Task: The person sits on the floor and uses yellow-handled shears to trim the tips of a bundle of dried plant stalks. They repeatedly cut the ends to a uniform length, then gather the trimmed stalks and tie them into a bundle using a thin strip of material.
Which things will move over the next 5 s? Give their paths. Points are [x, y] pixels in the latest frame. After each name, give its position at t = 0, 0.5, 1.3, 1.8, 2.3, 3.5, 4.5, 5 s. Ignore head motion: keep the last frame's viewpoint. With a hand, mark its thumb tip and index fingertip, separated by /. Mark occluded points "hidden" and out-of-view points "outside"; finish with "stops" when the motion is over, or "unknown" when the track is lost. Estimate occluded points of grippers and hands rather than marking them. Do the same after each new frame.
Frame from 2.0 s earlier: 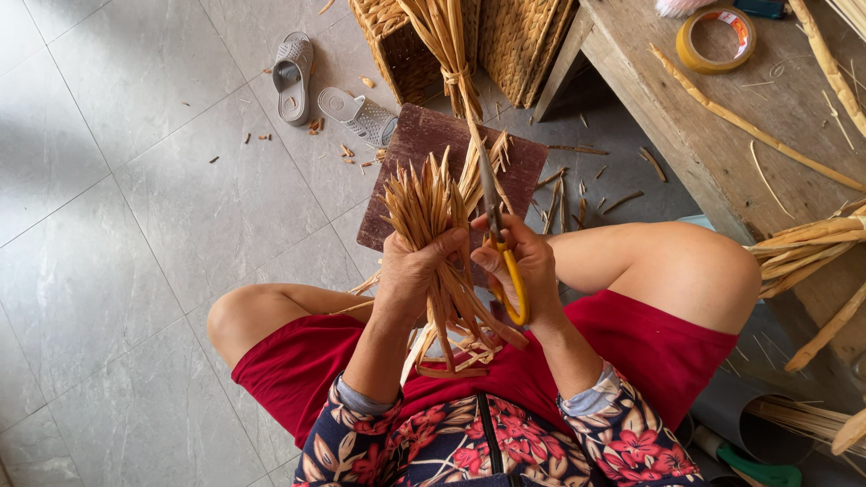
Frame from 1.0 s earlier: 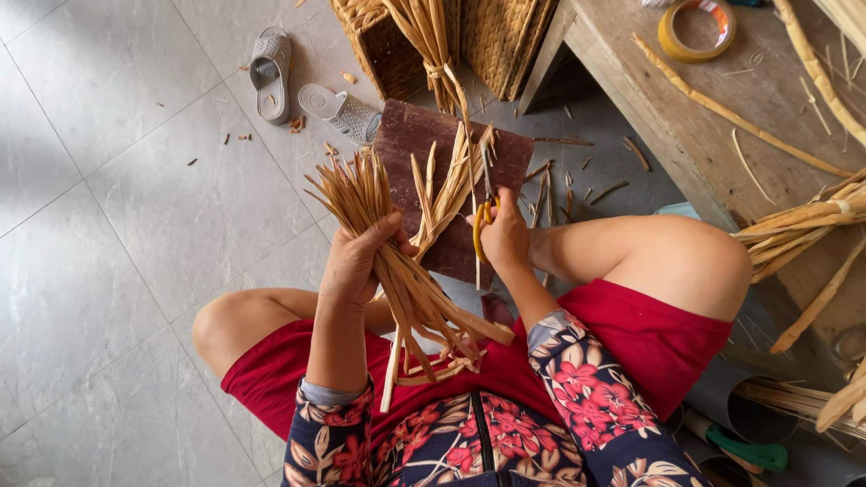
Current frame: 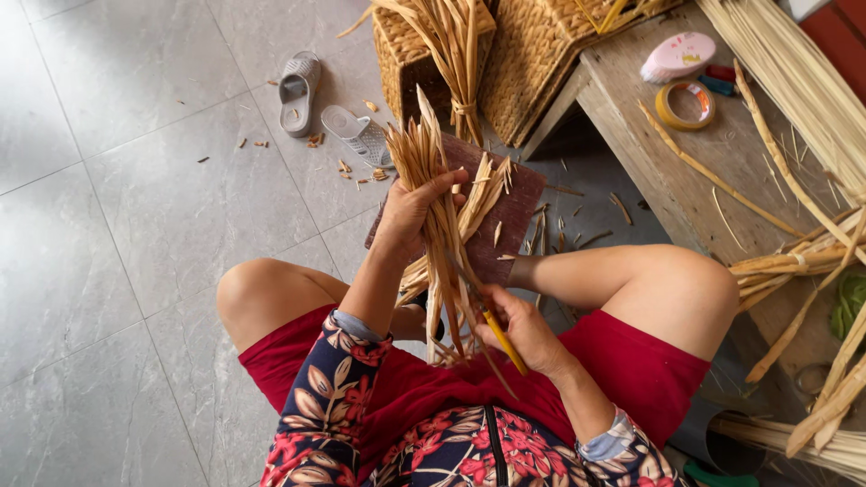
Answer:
yellow-handled shears: [490, 318] [532, 266] [515, 227] [464, 211] [569, 180] [461, 225] [471, 215] [510, 207]
untied bundle of dried stalks: [437, 216] [432, 217] [374, 233] [350, 241] [294, 248] [380, 258] [412, 249] [447, 249]
single dried stalk: hidden hidden hidden [436, 258] [439, 229] [432, 264] hidden hidden
left hand: [448, 175]/[452, 172] [456, 177]/[460, 174] [382, 196]/[396, 180] [355, 235]/[371, 225] [271, 237]/[289, 227] [394, 203]/[397, 208] [436, 213]/[438, 207] [477, 231]/[476, 204]
right hand: [477, 330]/[475, 295] [515, 281]/[522, 245] [492, 228]/[496, 211] [445, 221]/[453, 208] [546, 186]/[561, 164] [455, 228]/[466, 214] [449, 221]/[460, 205] [477, 217]/[492, 192]

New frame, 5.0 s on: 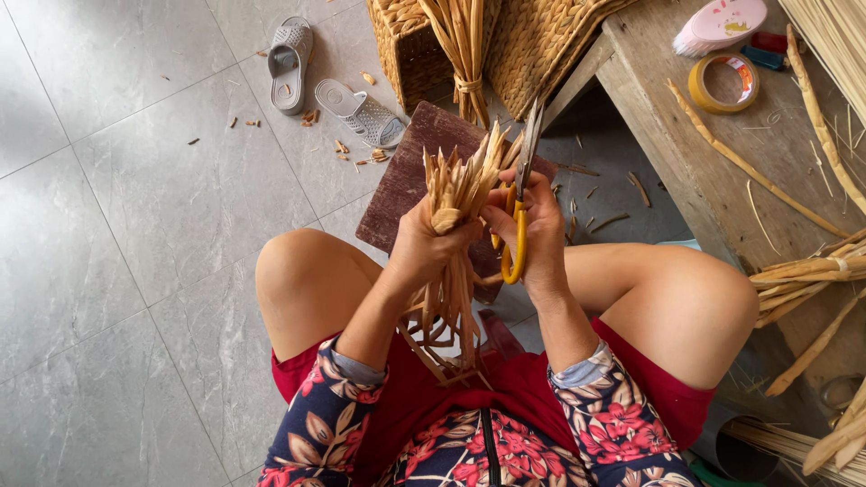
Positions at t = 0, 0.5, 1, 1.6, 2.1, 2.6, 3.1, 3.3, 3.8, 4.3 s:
yellow-handled shears: [520, 198] [524, 198] [510, 207] [507, 227] [477, 245] [476, 242] [481, 244] [481, 246] [492, 242] [519, 221]
untied bundle of dried stalks: [449, 243] [440, 246] [446, 247] [436, 241] [433, 240] [431, 238] [435, 239] stops
left hand: [482, 224]/[482, 193] [462, 222]/[465, 217] [469, 223]/[474, 211] [454, 202]/[451, 199] [447, 194]/[447, 192] [447, 192]/[447, 186] [454, 199]/[452, 192] [455, 200]/[454, 188] [463, 208]/[461, 201] [456, 213]/[465, 205]
right hand: [482, 209]/[499, 180] [488, 209]/[506, 181] [476, 214]/[494, 185] [471, 236]/[497, 191] [449, 255]/[483, 204] [450, 254]/[480, 213] [452, 255]/[479, 213] [451, 255]/[471, 213] [460, 248]/[478, 210] [499, 241]/[499, 202]

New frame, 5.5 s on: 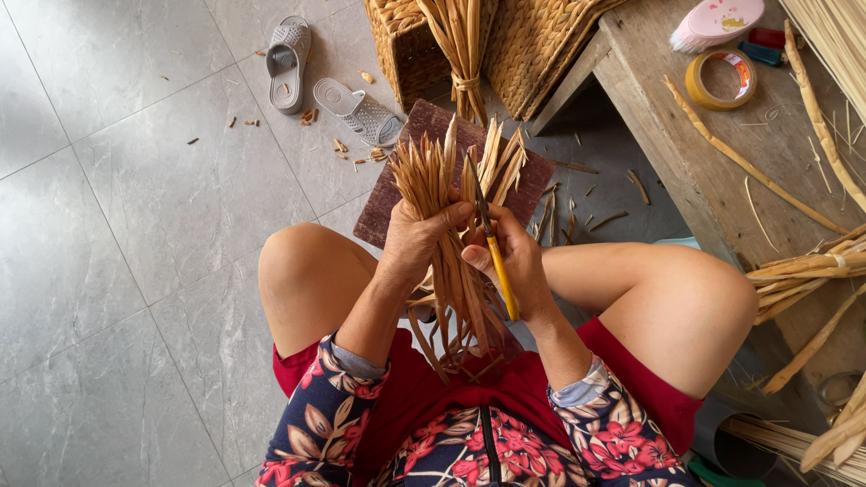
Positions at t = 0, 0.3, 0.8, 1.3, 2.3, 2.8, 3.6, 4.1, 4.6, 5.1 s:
yellow-handled shears: [490, 237] [492, 238] [499, 234] [540, 196] [492, 213] [457, 278] [519, 209] [548, 195] [479, 237] [482, 239]
untied bundle of dried stalks: [441, 241] [442, 241] [450, 245] [410, 235] [408, 229] [407, 227] [443, 252] [446, 252] [433, 241] [440, 240]
left hand: [463, 208]/[457, 197] [468, 209]/[463, 199] [477, 219]/[473, 209] [421, 197]/[428, 198] [432, 189]/[433, 182] [434, 191]/[427, 180] [474, 232]/[477, 214] [476, 232]/[477, 219] [451, 205]/[450, 196] [461, 207]/[459, 198]
right hand: [465, 252]/[472, 213] [466, 252]/[473, 218] [480, 247]/[478, 215] [512, 199]/[532, 181] [469, 227]/[477, 199] [437, 274]/[441, 240] [482, 220]/[504, 188] [517, 199]/[532, 175] [447, 248]/[470, 212] [454, 245]/[465, 216]

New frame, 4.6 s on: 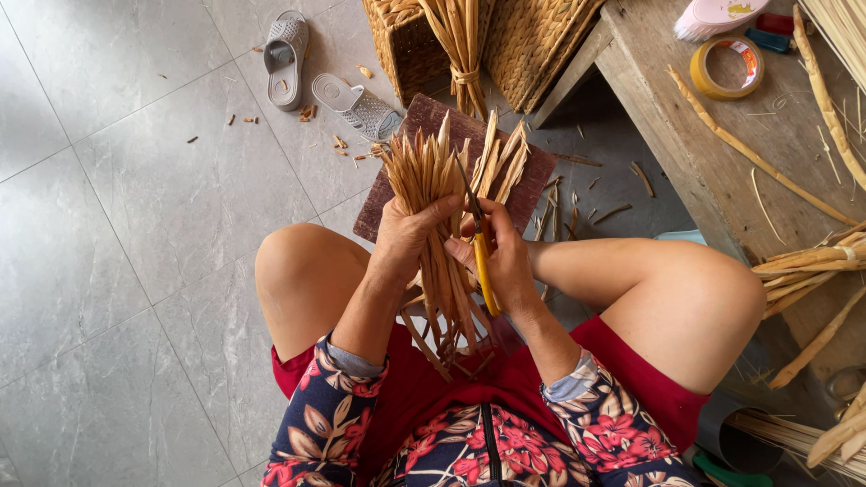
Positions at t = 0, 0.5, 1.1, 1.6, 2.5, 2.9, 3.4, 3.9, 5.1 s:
yellow-handled shears: [479, 233] [482, 235] [501, 220] [502, 218] [481, 236] [486, 236] [542, 191] [476, 202] [478, 223]
untied bundle of dried stalks: [433, 237] [440, 236] [440, 237] [441, 244] [434, 237] [438, 239] [399, 232] [405, 240] [421, 229]
left hand: [451, 200]/[449, 192] [460, 202]/[458, 193] [462, 206]/[462, 193] [468, 218]/[478, 197] [458, 208]/[455, 197] [462, 214]/[462, 204] [412, 196]/[410, 186] [428, 211]/[421, 200] [440, 192]/[433, 183]
right hand: [447, 244]/[470, 207] [453, 241]/[465, 211] [466, 234]/[481, 204] [486, 235]/[477, 202] [461, 245]/[462, 222] [464, 240]/[465, 217] [511, 197]/[530, 179] [472, 204]/[486, 182] [454, 235]/[460, 204]

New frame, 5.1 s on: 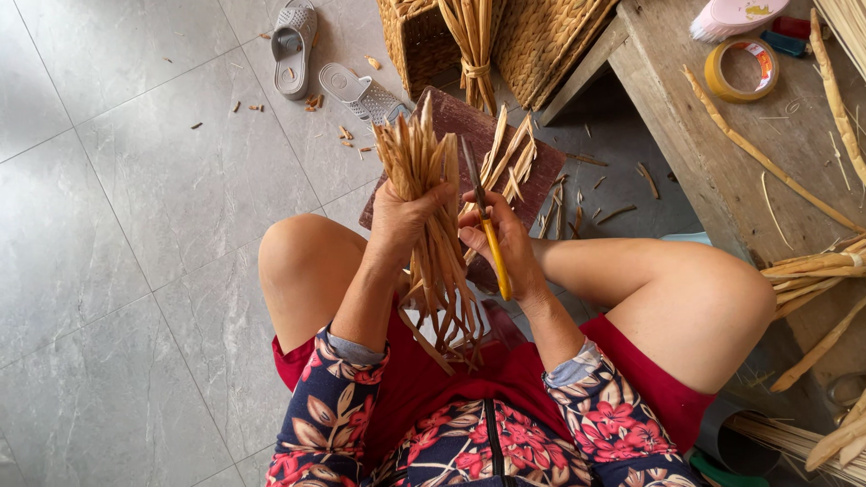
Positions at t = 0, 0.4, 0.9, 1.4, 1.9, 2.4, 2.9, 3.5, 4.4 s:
yellow-handled shears: [486, 219] [478, 224] [486, 222] [535, 196] [523, 198] [490, 224] stops
left hand: [448, 187]/[441, 177] [457, 192]/[451, 185] [466, 204]/[463, 193] [427, 185]/[428, 178] [446, 197]/[440, 190] [447, 188]/[441, 174] [459, 196]/[452, 184] [459, 196]/[452, 183] [463, 203]/[460, 191]
right hand: [461, 231]/[467, 199] [455, 231]/[467, 204] [463, 225]/[468, 204] [500, 193]/[529, 178] [506, 192]/[524, 174] [462, 234]/[477, 203] [459, 242]/[481, 201] [457, 236]/[474, 204] [460, 234]/[477, 205]

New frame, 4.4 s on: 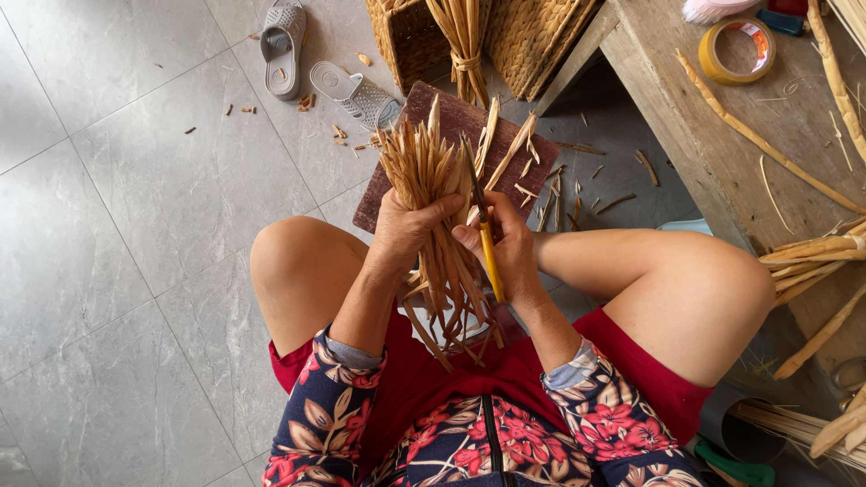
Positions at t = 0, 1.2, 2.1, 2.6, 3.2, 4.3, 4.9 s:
yellow-handled shears: [483, 223] [505, 207] [540, 197] [541, 198] [526, 207] [481, 233] [500, 214]
untied bundle of dried stalks: [433, 230] [435, 231] [441, 243] [448, 246] [435, 229] [430, 228] [436, 235]
left hand: [456, 199]/[453, 186] [458, 202]/[454, 191] [473, 222]/[471, 207] [480, 232]/[482, 216] [457, 205]/[453, 193] [451, 200]/[446, 186] [462, 213]/[460, 197]
right hand: [454, 230]/[470, 200] [472, 223]/[484, 190] [501, 215]/[519, 177] [501, 215]/[523, 176] [505, 214]/[507, 187] [459, 240]/[460, 217] [470, 228]/[481, 197]

